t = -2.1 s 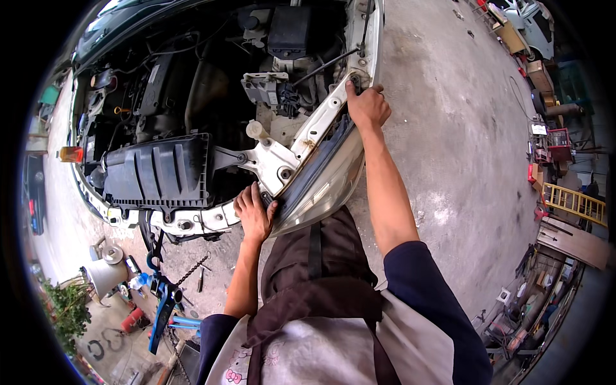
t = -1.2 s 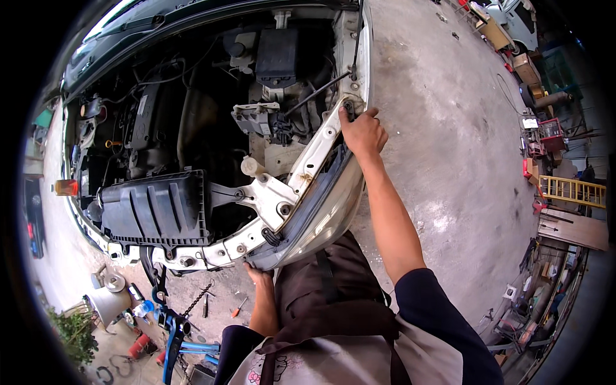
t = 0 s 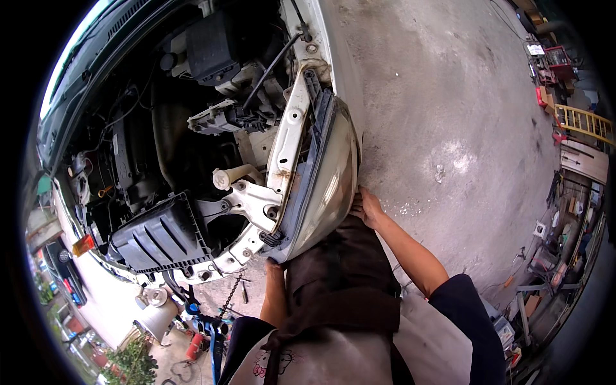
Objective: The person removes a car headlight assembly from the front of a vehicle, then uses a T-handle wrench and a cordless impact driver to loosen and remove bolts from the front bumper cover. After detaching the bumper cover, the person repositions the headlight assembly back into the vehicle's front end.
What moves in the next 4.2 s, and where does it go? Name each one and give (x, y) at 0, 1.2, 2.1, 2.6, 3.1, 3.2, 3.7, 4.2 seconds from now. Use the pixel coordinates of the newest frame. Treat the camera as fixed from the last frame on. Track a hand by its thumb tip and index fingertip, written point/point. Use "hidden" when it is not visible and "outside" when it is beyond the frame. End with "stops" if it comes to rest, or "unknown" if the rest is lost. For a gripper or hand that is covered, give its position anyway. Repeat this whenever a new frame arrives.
car headlight assembly: (320, 181) (306, 177) (313, 173) (318, 177) (315, 179) (312, 179) (300, 178) (301, 178)
left hand: (262, 245)/(270, 239) (295, 101)/(277, 84) (315, 102)/(290, 68) (310, 104)/(293, 77) (326, 114)/(293, 75) (321, 112)/(291, 77) (317, 109)/(288, 74) (319, 105)/(291, 72)
right hand: (360, 185)/(350, 191) (334, 198)/(319, 189) (333, 199)/(321, 191) (334, 201)/(321, 192) (331, 198)/(317, 191) stops

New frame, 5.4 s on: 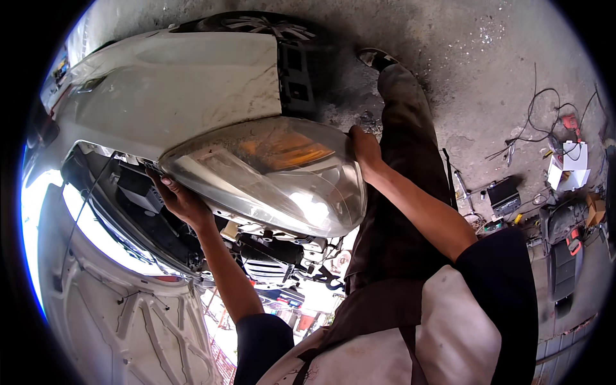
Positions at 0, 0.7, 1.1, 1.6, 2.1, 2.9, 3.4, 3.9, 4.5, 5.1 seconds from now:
car headlight assembly: (269, 175) (268, 180) (267, 178) (271, 177) (267, 170) (277, 168) (325, 152) (363, 215) (264, 321) (221, 254)
left hand: (162, 179)/(149, 167) (164, 191)/(153, 184) (186, 188)/(174, 187) (198, 184)/(185, 182) (199, 178)/(181, 180) (216, 176)/(192, 185) (274, 168)/(241, 180) (318, 269)/(276, 250) (192, 356)/(196, 328) (143, 236)/(155, 219)
right hand: (353, 129)/(346, 145) (349, 137)/(346, 155) (350, 133)/(346, 151) (353, 128)/(347, 143) (357, 124)/(349, 134) (363, 124)/(351, 132) (386, 122)/(370, 123) (415, 156)/(399, 148) (324, 259)/(321, 258) (237, 256)/(255, 238)

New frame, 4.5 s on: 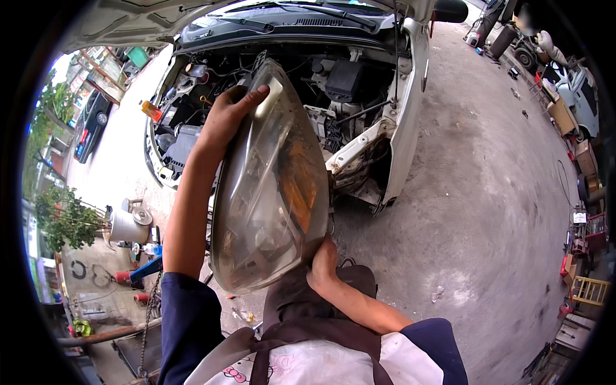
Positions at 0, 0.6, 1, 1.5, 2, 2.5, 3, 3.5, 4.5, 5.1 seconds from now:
car headlight assembly: (271, 183) (292, 144) (281, 138) (288, 149) (273, 133) (260, 128) (258, 136) (279, 155) (194, 121) (186, 120)
left hand: (268, 87)/(261, 95) (320, 64)/(319, 78) (315, 65)/(321, 79) (330, 70)/(333, 85) (247, 134)/(241, 103) (254, 168)/(225, 125) (209, 140)/(215, 147) (210, 207)/(226, 211) (142, 164)/(152, 159) (130, 142)/(140, 153)
right hand: (327, 233)/(312, 228) (316, 166)/(307, 174) (267, 154)/(281, 159) (283, 176)/(295, 177) (290, 183)/(300, 174) (292, 112)/(311, 108) (297, 116)/(313, 106) (325, 125)/(331, 115) (228, 86)/(230, 92) (227, 84)/(234, 91)

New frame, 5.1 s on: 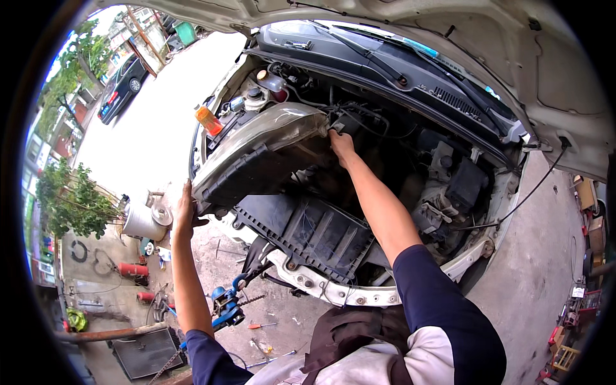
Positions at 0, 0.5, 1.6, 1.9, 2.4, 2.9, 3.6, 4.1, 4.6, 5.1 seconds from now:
T-handle socket wrench: (472, 227) (464, 226) (482, 272) (464, 321) (456, 315) (444, 315) (458, 313) (452, 316) (440, 317) (459, 317)
left hand: (185, 179)/(194, 189) (175, 192)/(175, 189) (360, 308)/(348, 300) (423, 321)/(418, 314) (395, 366)/(389, 363) (443, 363)/(435, 360) (467, 354)/(460, 352) (478, 339)/(473, 335) (491, 319)/(479, 315) (504, 326)/(496, 331)
right hand: (328, 129)/(331, 138) (425, 203)/(430, 195) (519, 295)/(513, 292) (493, 337)/(486, 340) (478, 325)/(474, 330) (459, 320)/(461, 327) (470, 312)/(464, 315) (465, 319)/(464, 324) (472, 326)/(467, 328) (481, 331)/(478, 328)

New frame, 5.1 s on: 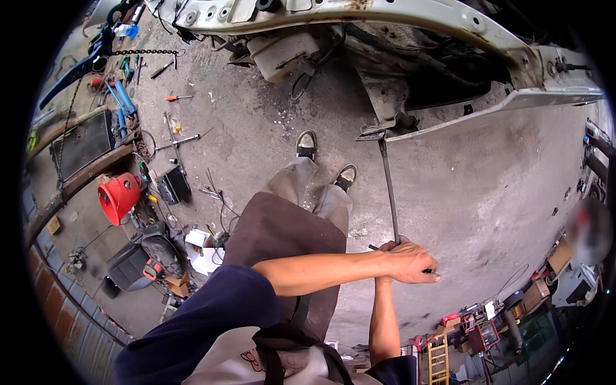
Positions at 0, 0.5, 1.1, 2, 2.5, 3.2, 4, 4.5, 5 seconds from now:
T-handle socket wrench: (391, 197) (406, 198) (394, 203) (401, 196) (405, 189) (408, 194) (409, 194) (415, 200) (419, 198)
left hand: (435, 278)/(420, 270) (335, 171)/(337, 180) (385, 112)/(374, 118) (384, 112)/(379, 123) (383, 107)/(382, 119) (388, 107)/(384, 120) (398, 104)/(394, 113) (394, 104)/(388, 112) (397, 109)/(389, 112)
right hand: (402, 246)/(401, 236) (407, 239)/(412, 228) (395, 239)/(384, 238) (408, 238)/(395, 241) (413, 236)/(408, 238) (408, 238)/(409, 239) (403, 233)/(413, 223) (430, 244)/(428, 237) (432, 227)/(428, 227)

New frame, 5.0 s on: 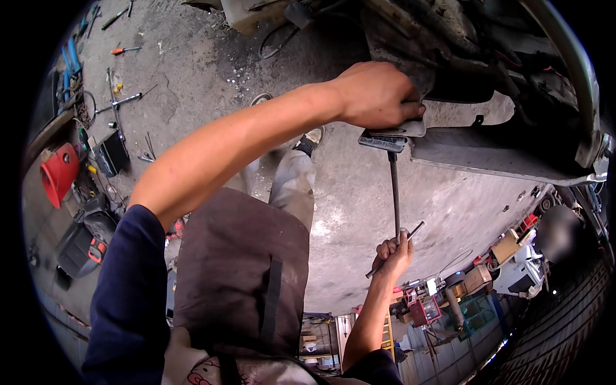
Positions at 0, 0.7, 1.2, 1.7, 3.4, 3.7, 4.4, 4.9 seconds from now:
T-handle socket wrench: (396, 199) (393, 195) (386, 190) (375, 201) (363, 199) (385, 199) (380, 198) (379, 197)
left hand: (423, 111)/(403, 107) (417, 115)/(393, 104) (412, 120)/(400, 110) (391, 123)/(391, 109) (365, 146)/(379, 124) (370, 148)/(381, 125) (383, 198)/(388, 221) (358, 164)/(370, 160)
right hand: (406, 234)/(401, 233) (409, 240)/(404, 237) (407, 243)/(402, 239) (384, 262)/(368, 246) (347, 247)/(354, 242) (373, 234)/(386, 225) (374, 245)/(394, 233) (390, 240)/(375, 235)

